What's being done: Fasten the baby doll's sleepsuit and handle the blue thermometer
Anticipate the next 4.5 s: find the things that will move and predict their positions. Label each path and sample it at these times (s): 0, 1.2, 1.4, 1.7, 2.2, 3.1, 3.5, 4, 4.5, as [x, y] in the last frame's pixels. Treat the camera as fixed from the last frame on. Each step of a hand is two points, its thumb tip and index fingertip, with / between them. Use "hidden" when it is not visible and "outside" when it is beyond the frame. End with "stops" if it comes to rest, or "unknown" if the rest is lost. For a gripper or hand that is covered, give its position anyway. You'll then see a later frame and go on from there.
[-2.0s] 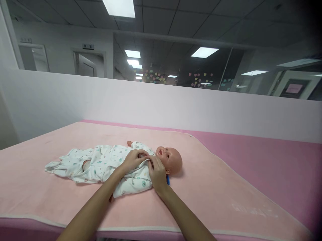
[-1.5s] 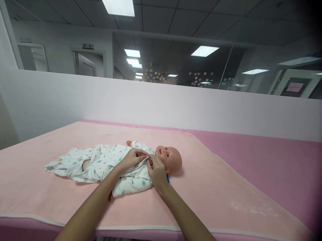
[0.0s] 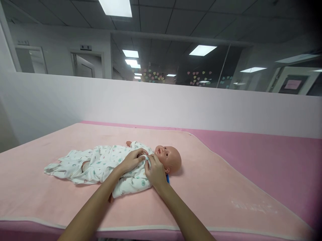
left hand: [145, 157]/[149, 153] [137, 159]/[140, 159] [137, 156]/[138, 160] [138, 159]/[139, 159] [137, 154]/[138, 157] [136, 158]/[138, 158] [136, 158]/[137, 158] stops
right hand: [148, 161]/[146, 157] [145, 162]/[139, 157] [141, 158]/[138, 158] [143, 161]/[139, 160] [141, 160]/[138, 160] [141, 157]/[140, 158] [141, 157]/[140, 159] [141, 157]/[140, 160] [138, 159]/[138, 158]

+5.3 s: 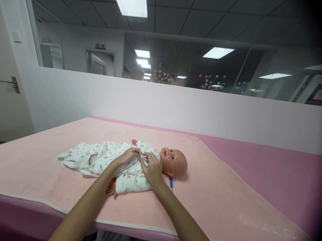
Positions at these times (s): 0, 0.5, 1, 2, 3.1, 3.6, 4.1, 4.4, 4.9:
left hand: [140, 156]/[141, 157] [139, 153]/[140, 157] [129, 160]/[130, 161] [129, 153]/[132, 153] [128, 157]/[129, 152] [128, 158]/[134, 148] stops
right hand: [143, 158]/[143, 157] [142, 158]/[142, 158] [142, 157]/[140, 155] [132, 156]/[132, 157] [134, 154]/[133, 155] [133, 155]/[131, 155] [134, 155]/[132, 157] [134, 156]/[132, 157] [132, 158]/[131, 158]

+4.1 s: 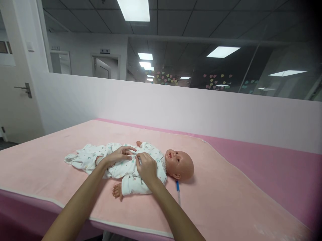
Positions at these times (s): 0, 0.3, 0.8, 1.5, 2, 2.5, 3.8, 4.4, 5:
left hand: [133, 159]/[137, 151] [133, 159]/[138, 150] [133, 160]/[138, 152] [133, 159]/[137, 153] [133, 160]/[135, 154] [133, 159]/[137, 154] [134, 155]/[136, 150] [134, 154]/[136, 146] [128, 149]/[129, 146]

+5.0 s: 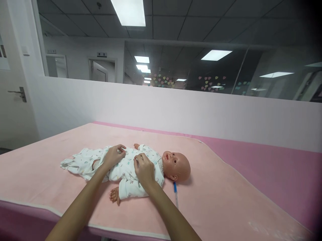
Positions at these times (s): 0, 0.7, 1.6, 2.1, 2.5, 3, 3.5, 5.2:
blue-capped thermometer: [176, 195] [176, 195] [149, 151] [145, 157] [174, 135] [191, 133] [171, 146] [175, 190]
left hand: [125, 152]/[126, 149] [124, 152]/[126, 152] [129, 155]/[129, 150] [133, 158]/[136, 155] [136, 161]/[138, 156] [134, 156]/[138, 153] [136, 157]/[140, 156] unknown
right hand: [137, 160]/[135, 160] [179, 196]/[184, 198] [159, 152]/[155, 154] [145, 149]/[147, 156] [166, 126]/[173, 138] [169, 125]/[176, 140] [168, 138]/[172, 149] [178, 182]/[177, 190]

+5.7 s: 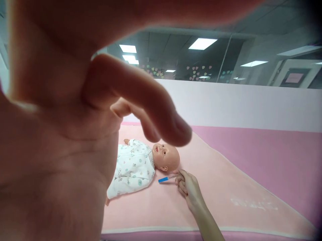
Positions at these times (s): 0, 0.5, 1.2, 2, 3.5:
white patterned baby sleepsuit: [119, 168] [119, 168] [119, 168] [108, 165] [110, 165]
right hand: [180, 170]/[179, 176] [177, 173]/[177, 175] [176, 178]/[176, 180] [145, 160]/[139, 152] [146, 155]/[141, 149]

